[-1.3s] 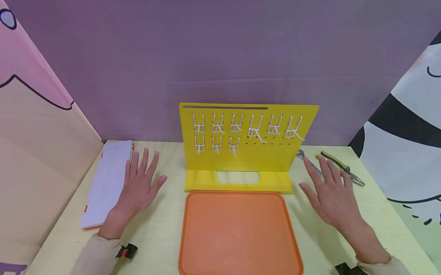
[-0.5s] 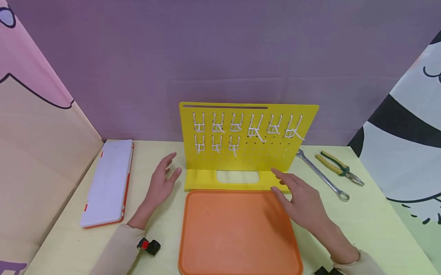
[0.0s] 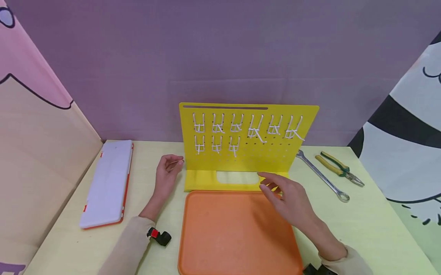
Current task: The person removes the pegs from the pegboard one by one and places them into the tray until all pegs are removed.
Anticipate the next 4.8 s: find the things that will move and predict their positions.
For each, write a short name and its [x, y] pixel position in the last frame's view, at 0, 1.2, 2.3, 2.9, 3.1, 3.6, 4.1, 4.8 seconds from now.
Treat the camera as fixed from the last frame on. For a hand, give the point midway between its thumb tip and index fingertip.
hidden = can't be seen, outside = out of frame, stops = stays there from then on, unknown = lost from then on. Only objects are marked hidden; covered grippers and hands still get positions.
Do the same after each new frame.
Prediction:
short white wire peg: [234, 146] [234, 146] [234, 145] [234, 145] [235, 146] [232, 156] [226, 173] [213, 192]
right hand: [266, 180] [248, 163] [240, 155] [241, 156] [242, 156] [242, 160] [238, 168] [222, 183]

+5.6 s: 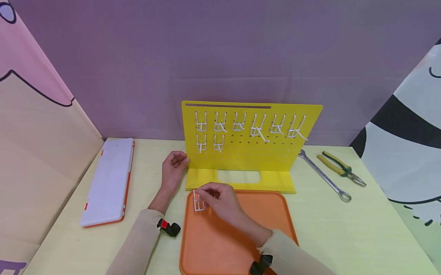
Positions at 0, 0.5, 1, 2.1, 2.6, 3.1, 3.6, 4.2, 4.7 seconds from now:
right hand: [206, 191] [204, 193] [202, 195] [211, 182] [224, 166] [231, 153] [226, 150] stops

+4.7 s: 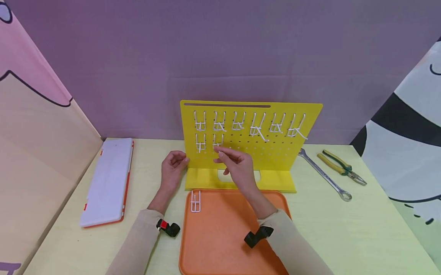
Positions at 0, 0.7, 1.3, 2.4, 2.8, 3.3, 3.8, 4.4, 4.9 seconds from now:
short white wire peg: [218, 143] [218, 148] [217, 159] [210, 191] [208, 198] [206, 201] stops
right hand: [225, 151] [225, 153] [227, 160] [218, 182] [215, 189] [213, 192] [213, 193] [215, 189] [215, 175]

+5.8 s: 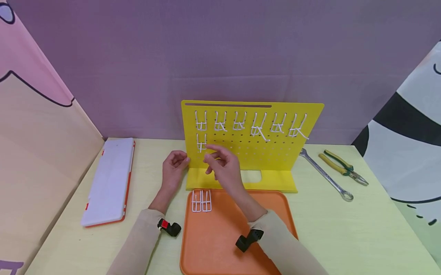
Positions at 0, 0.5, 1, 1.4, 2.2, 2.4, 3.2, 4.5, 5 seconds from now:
short white wire peg: [202, 143] [202, 143] [202, 143] [201, 143] [202, 143] [203, 145] [203, 166] [219, 194] [216, 199]
right hand: [214, 151] [208, 152] [208, 151] [209, 151] [209, 151] [210, 151] [215, 162] [226, 184] [225, 190]

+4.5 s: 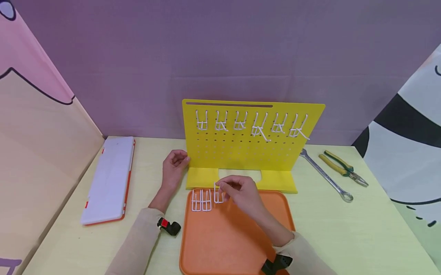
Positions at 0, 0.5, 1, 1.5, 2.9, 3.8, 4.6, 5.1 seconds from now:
right hand: [226, 184] [225, 189] [222, 192] [223, 192] [282, 146] [314, 134] [310, 136] [310, 135]

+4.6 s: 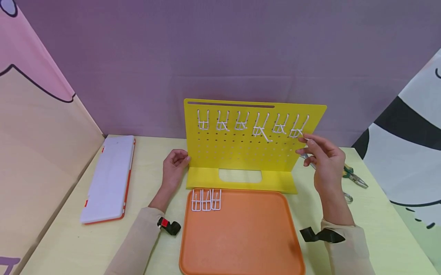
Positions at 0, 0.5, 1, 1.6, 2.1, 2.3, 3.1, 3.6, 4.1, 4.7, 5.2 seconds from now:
long white wire peg: [298, 129] [298, 129] [300, 128] [299, 134] [273, 168] [265, 179] [240, 202] [231, 204] [226, 205] stops
right hand: [311, 137] [311, 136] [311, 137] [313, 138] [289, 157] [280, 167] [252, 190] [243, 192] [238, 192] stops

